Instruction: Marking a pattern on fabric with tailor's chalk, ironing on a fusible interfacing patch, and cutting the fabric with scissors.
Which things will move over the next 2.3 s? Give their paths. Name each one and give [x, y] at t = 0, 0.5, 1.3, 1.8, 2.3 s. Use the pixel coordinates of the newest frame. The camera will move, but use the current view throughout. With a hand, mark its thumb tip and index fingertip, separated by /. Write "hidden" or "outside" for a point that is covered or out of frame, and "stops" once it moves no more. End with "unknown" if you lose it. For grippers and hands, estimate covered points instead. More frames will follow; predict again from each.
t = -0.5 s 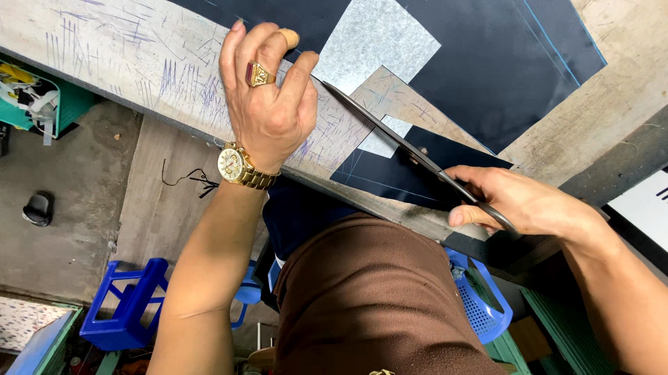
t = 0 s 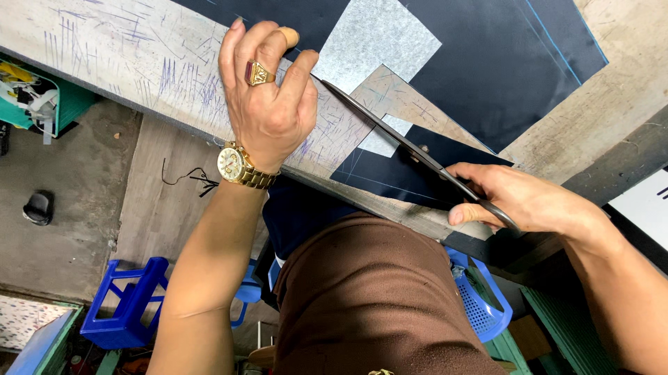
large tailor's scissors: [420, 155] [419, 154] [577, 171] [595, 141] [618, 152]
small dark fabric piece with white patch: [413, 172] [413, 172] [413, 172] [420, 154] hidden
left hand: [291, 68]/[310, 58] [289, 66]/[309, 57] [349, 207]/[335, 206] [359, 155]/[361, 150] unknown
right hand: [447, 218]/[438, 193] [444, 219]/[445, 190] [523, 211]/[532, 220] [521, 177]/[542, 185] outside

